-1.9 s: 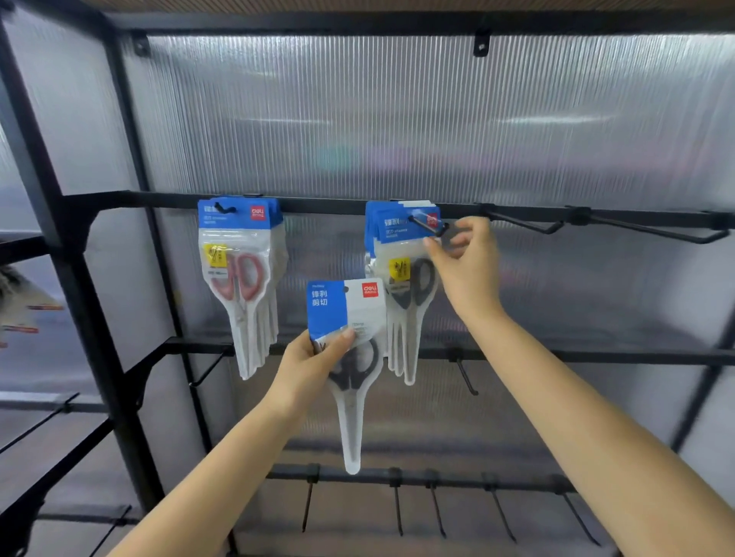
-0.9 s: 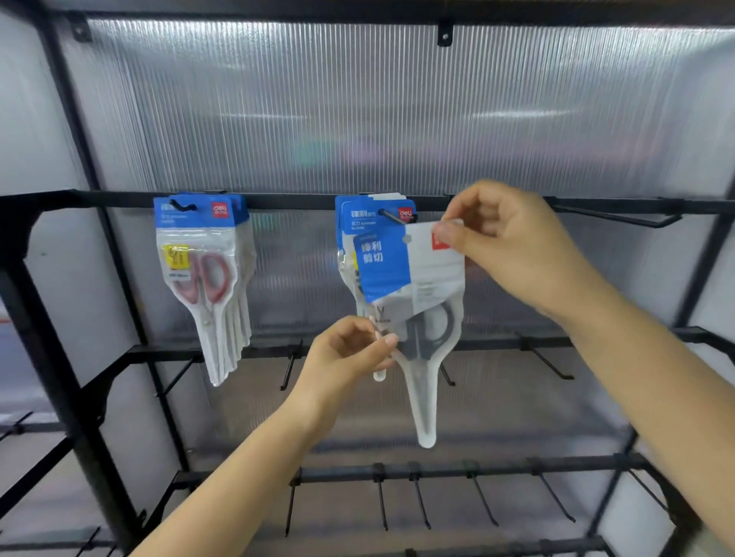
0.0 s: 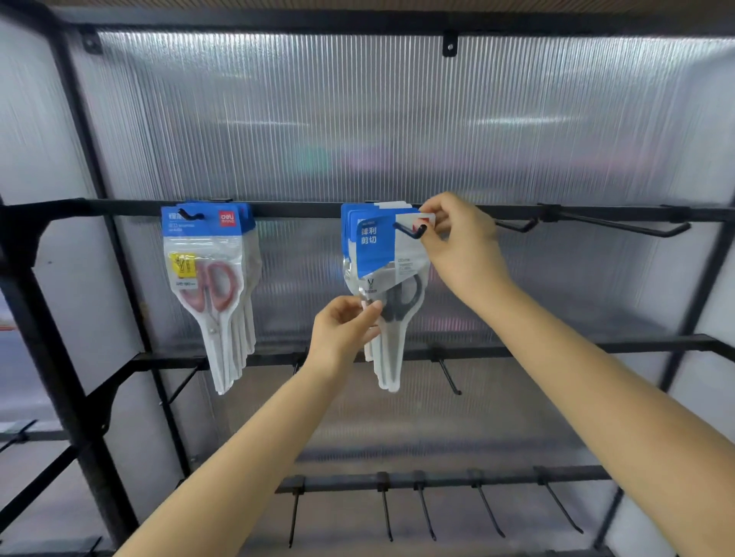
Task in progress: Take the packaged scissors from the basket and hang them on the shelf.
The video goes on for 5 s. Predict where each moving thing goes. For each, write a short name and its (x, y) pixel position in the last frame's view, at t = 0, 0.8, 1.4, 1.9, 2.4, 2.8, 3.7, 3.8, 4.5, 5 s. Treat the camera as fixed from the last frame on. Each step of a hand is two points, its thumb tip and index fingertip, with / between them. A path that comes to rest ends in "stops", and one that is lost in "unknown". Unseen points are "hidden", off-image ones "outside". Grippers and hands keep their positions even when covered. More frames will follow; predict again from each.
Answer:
left hand: (378, 302)/(376, 308) (373, 309)/(363, 298) (708, 443)/(685, 388) outside outside outside outside outside outside outside
right hand: (419, 220)/(420, 215) (438, 274)/(450, 234) outside outside outside outside outside outside outside outside

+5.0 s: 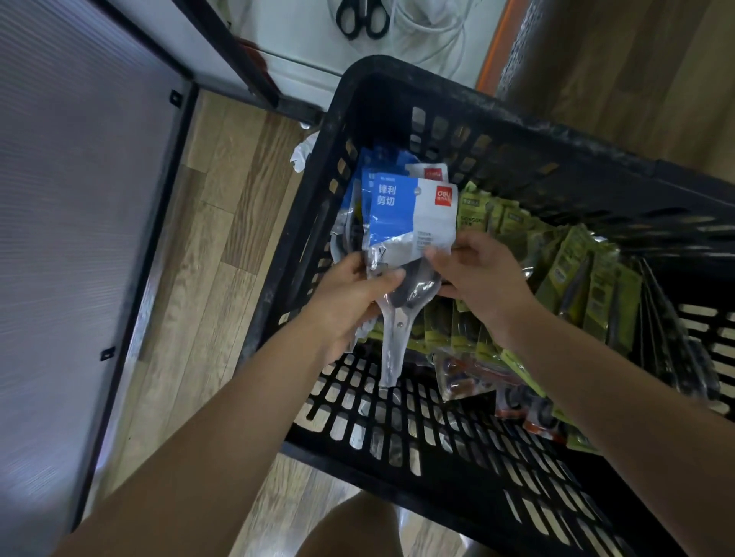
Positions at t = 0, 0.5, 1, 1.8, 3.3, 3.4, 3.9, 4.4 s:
scissors pack with blue-white card: (408, 262) (503, 278) hidden hidden hidden hidden hidden hidden
left hand: (402, 270)/(400, 253) (361, 260)/(370, 280) unknown
right hand: (422, 247)/(430, 242) (505, 235)/(504, 232) unknown

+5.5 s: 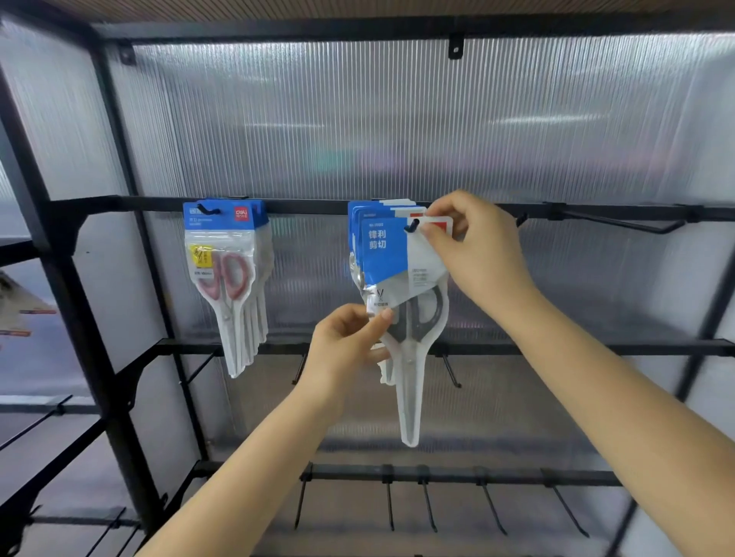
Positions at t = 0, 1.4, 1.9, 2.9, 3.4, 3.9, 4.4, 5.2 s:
scissors pack with blue-white card: (407, 308) (367, 285) stops
left hand: (389, 312)/(389, 319) (515, 406)/(512, 359) outside outside outside outside outside outside
right hand: (424, 220)/(424, 218) (562, 393)/(592, 349) outside outside outside outside outside outside

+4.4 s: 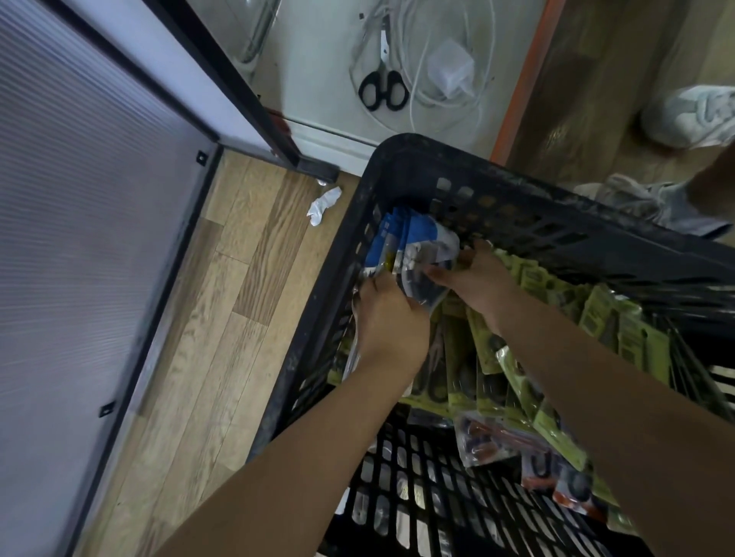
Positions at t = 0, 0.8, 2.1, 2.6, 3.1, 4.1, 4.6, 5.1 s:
scissors pack with blue-white card: (426, 266) (504, 329) hidden hidden hidden hidden hidden hidden
scissors pack with blue-white card: (397, 255) (438, 264) hidden hidden hidden hidden hidden hidden
left hand: (396, 299)/(386, 277) (435, 274)/(427, 296) unknown
right hand: (416, 265)/(454, 245) (507, 294)/(499, 288) unknown

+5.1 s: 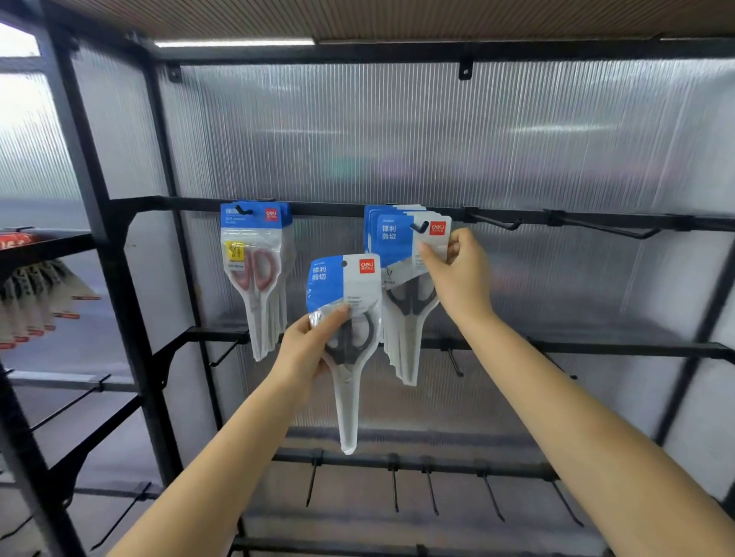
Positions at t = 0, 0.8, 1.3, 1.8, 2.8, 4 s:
scissors pack with blue-white card: (411, 286) (410, 256) hidden hidden hidden hidden
scissors pack with blue-white card: (346, 333) (406, 353) (422, 301) (415, 292) (407, 287) hidden
left hand: (347, 308)/(348, 309) (405, 350)/(408, 348) (401, 314)/(395, 316) (398, 305)/(389, 312) (385, 292)/(368, 272) outside
right hand: (423, 242)/(439, 240) (424, 279)/(426, 280) (438, 220)/(439, 216) (431, 227)/(437, 217) (439, 256)/(443, 216) outside

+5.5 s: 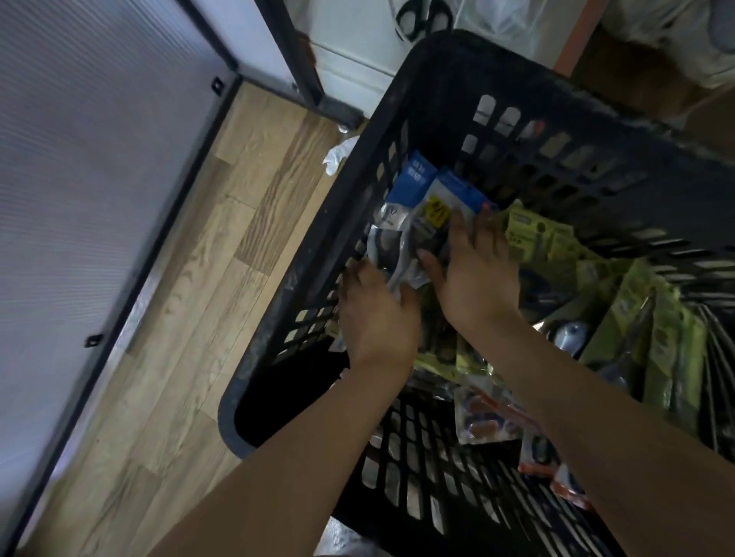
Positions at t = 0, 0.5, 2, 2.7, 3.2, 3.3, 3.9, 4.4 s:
black scissors pack with yellow sticker: (431, 232) (421, 281) (616, 287) hidden hidden hidden hidden hidden
scissors pack with blue-white card: (390, 230) (385, 258) hidden hidden hidden hidden hidden hidden
left hand: (398, 285)/(372, 270) (392, 275)/(396, 294) (475, 217)/(448, 214) unknown
right hand: (422, 247)/(456, 201) (405, 284)/(443, 217) (636, 194)/(615, 180) unknown

